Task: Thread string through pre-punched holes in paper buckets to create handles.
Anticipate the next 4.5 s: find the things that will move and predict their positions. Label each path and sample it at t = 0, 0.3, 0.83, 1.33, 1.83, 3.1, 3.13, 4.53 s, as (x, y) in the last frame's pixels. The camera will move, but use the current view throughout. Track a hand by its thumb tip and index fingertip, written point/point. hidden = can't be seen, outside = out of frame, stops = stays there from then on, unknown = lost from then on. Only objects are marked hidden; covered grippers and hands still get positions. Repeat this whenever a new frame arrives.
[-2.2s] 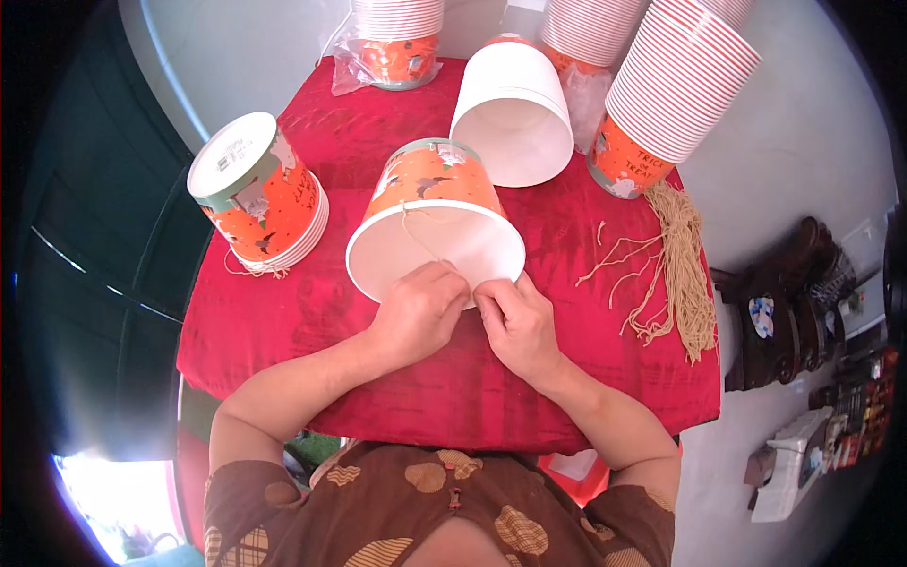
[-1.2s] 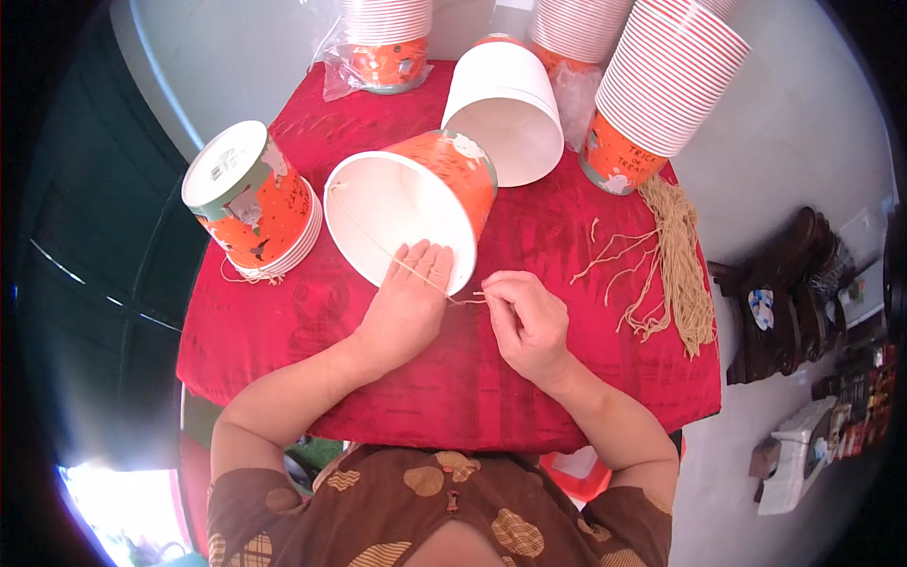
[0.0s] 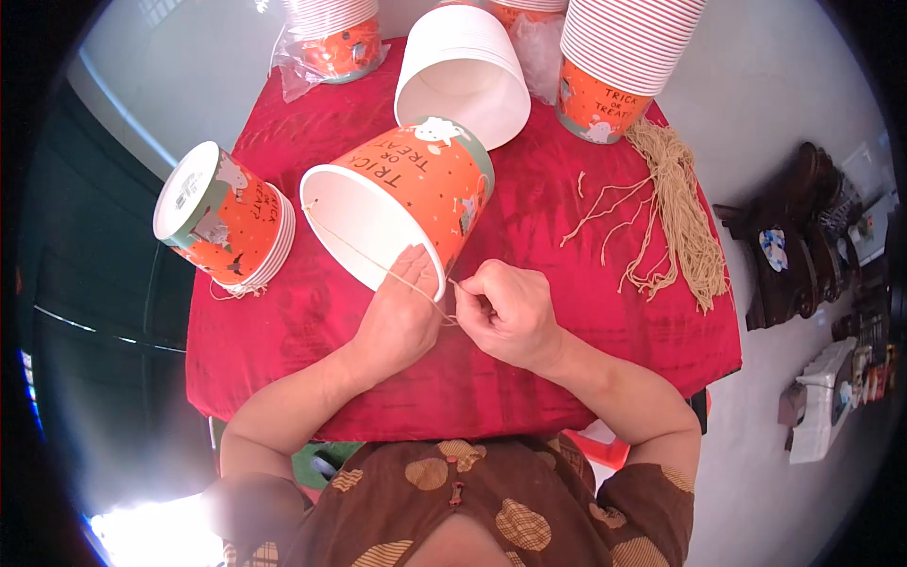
orange Halloween paper bucket: (398, 203) (399, 203) (399, 204) (400, 205) (377, 206) (381, 230) (381, 229) (404, 214)
tan handle string: (394, 275) (395, 275) (395, 275) (396, 276) (389, 278) (418, 269) stops
left hand: (430, 300)/(442, 259) (432, 298)/(443, 260) (433, 301)/(444, 260) (436, 308)/(445, 265) (428, 290)/(421, 238) (442, 279)/(436, 280) (441, 278)/(436, 280) (431, 285)/(433, 286)
right hand: (462, 288)/(482, 299) (461, 288)/(482, 299) (461, 289)/(481, 300) (459, 288)/(472, 292) (459, 288)/(462, 292) (459, 280)/(458, 280) (458, 281)/(457, 280) (471, 295)/(468, 286)

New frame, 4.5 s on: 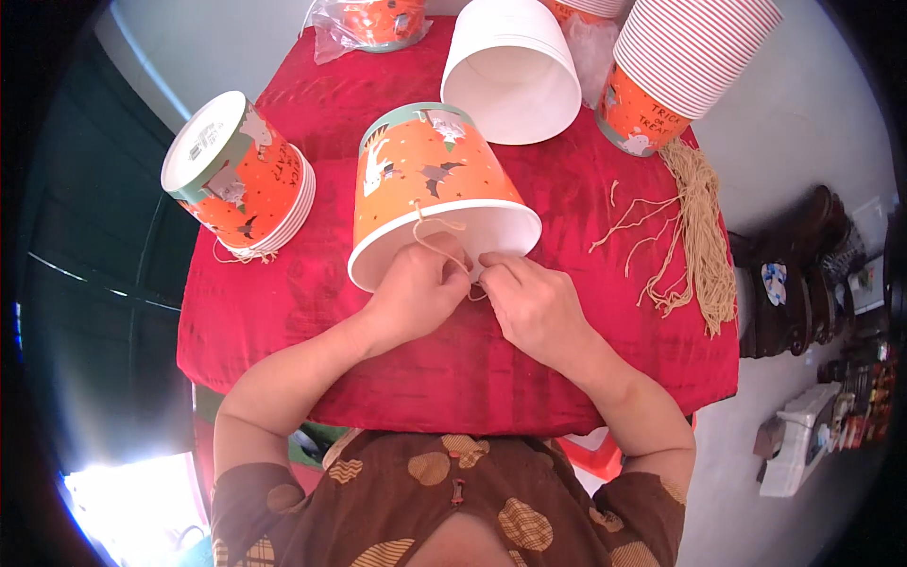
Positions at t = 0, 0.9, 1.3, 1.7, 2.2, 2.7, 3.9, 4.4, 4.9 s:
orange Halloween paper bucket: (437, 196) (428, 197) (425, 195) (425, 195) (426, 195) (428, 193) (420, 187) stops
tan handle string: (449, 257) (452, 260) (450, 264) (440, 305) (441, 305) (447, 299) (440, 275) (440, 278) (450, 272)
left hand: (454, 273)/(456, 274) (459, 278)/(457, 274) (470, 290)/(463, 278) (462, 281)/(461, 275) (460, 286)/(462, 276) (467, 271)/(463, 265) (465, 256)/(461, 254) (466, 259)/(463, 257) (473, 261)/(472, 258)
right hand: (496, 289)/(495, 280) (487, 290)/(494, 284) (471, 312)/(482, 303) (477, 337)/(478, 339) (488, 278)/(487, 264) (491, 264)/(496, 260) stops

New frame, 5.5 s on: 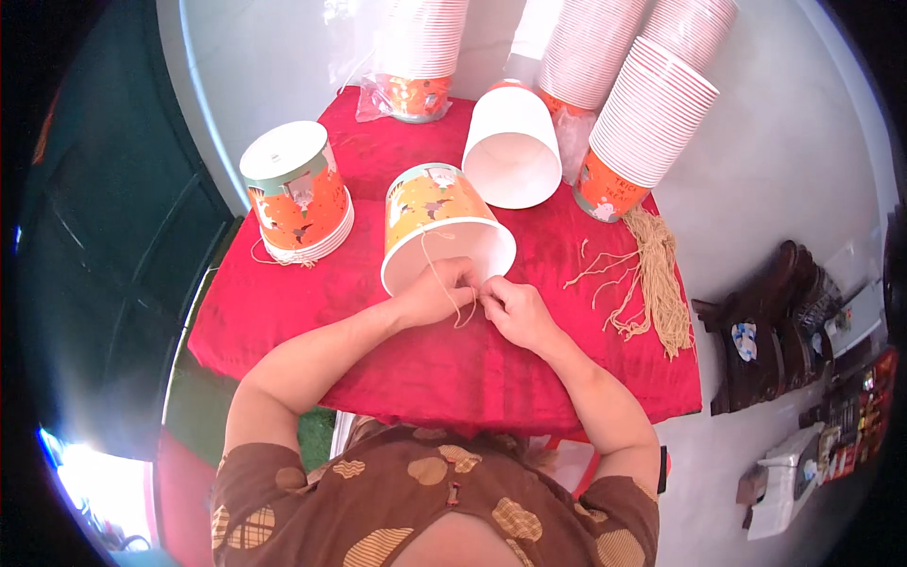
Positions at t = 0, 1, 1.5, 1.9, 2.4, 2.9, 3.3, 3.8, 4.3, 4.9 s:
tan handle string: (451, 296) (449, 302) (436, 304) (430, 309) (437, 318) stops
right hand: (484, 299)/(488, 296) (483, 298)/(486, 295) (477, 303)/(480, 299) (481, 302)/(484, 298) (484, 290)/(481, 277) (485, 291)/(480, 276) (485, 289)/(480, 275) (481, 293)/(478, 282) (478, 298)/(482, 291) (478, 306)/(483, 299)

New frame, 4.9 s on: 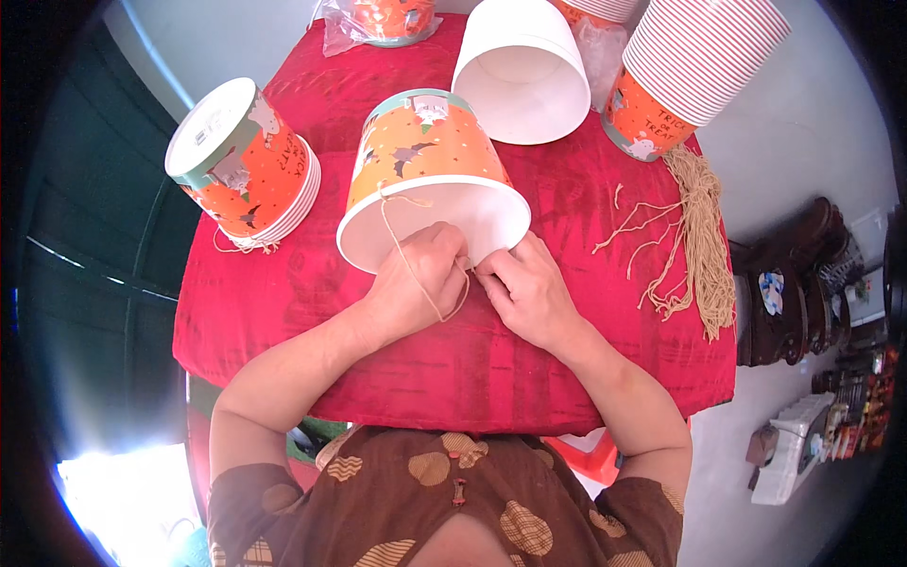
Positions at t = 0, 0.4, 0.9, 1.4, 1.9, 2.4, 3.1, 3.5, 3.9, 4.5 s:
orange Halloween paper bucket: (431, 181) (425, 181) (422, 180) (423, 179) (422, 179) (421, 189) (411, 191) (416, 188) (421, 190) (423, 189)
tan handle string: (432, 302) (433, 293) (431, 280) (416, 304) (422, 301) (435, 301) (441, 291) (441, 291) (442, 295) (448, 270)
left hand: (456, 259)/(452, 255) (454, 249)/(450, 248) (452, 241)/(448, 240) (461, 267)/(452, 268) (474, 270)/(466, 269) (470, 270)/(468, 264) (469, 261)/(467, 255) (478, 261)/(476, 255) (480, 261)/(476, 256) (475, 251)/(471, 250)
right hand: (485, 277)/(490, 270) (487, 278)/(487, 268) (489, 277)/(486, 265) (492, 279)/(491, 269) (494, 276)/(492, 267) (492, 270)/(491, 271) (506, 255)/(502, 253) (497, 258)/(495, 243) (498, 259)/(498, 250) (497, 262)/(495, 253)

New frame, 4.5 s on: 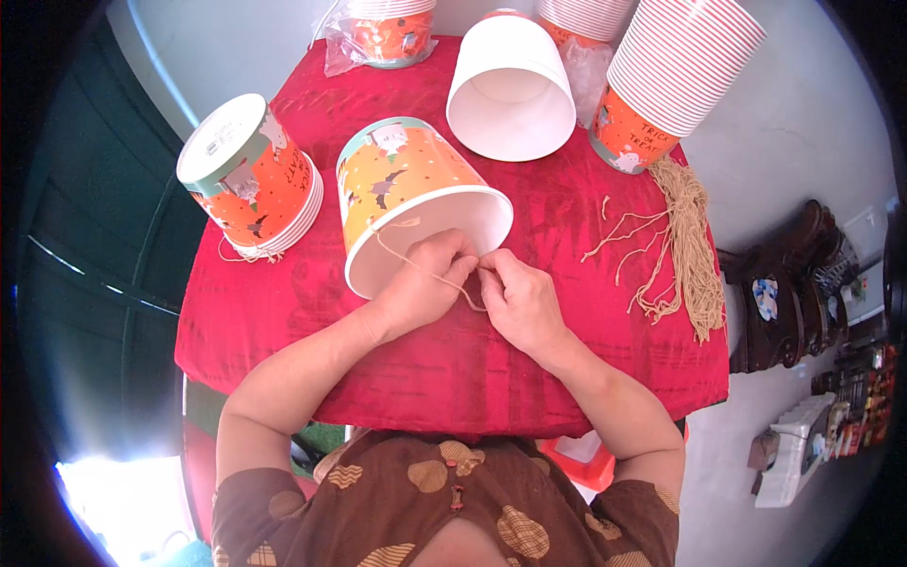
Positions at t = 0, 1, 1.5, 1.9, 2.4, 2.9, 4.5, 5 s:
left hand: (469, 262)/(465, 261) (468, 260)/(466, 267) (465, 254)/(466, 266) (452, 273)/(455, 265) (460, 275)/(455, 271) (457, 273)/(454, 269) (460, 274)/(457, 273) (448, 271)/(445, 271)

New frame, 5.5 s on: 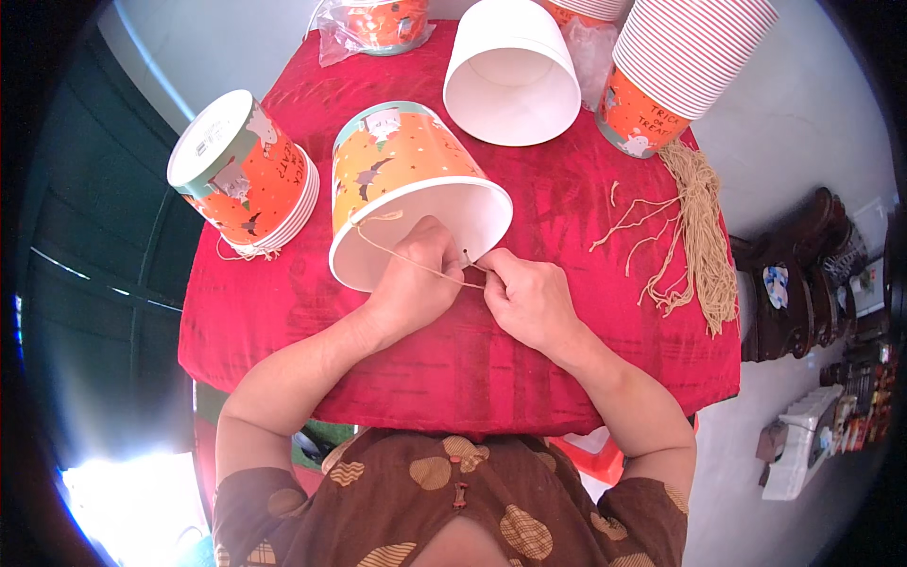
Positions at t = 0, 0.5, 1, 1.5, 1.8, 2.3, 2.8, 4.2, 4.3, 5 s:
orange Halloween paper bucket: (412, 193) (412, 193) (418, 189) (418, 189) (418, 189) (410, 192) (412, 191) (493, 177) (510, 176) (473, 155)
tan handle string: (434, 272) (434, 273) (436, 266) (439, 264) (438, 263) (435, 267) (436, 268) (522, 261) (529, 249) (510, 272)
left hand: (449, 260)/(444, 261) (448, 261)/(445, 258) (466, 274)/(458, 256) (458, 266)/(454, 258) (457, 271)/(452, 267) (459, 273)/(453, 268) (459, 278)/(453, 276) (493, 324)/(493, 312) (485, 320)/(472, 314) (413, 210)/(426, 227)

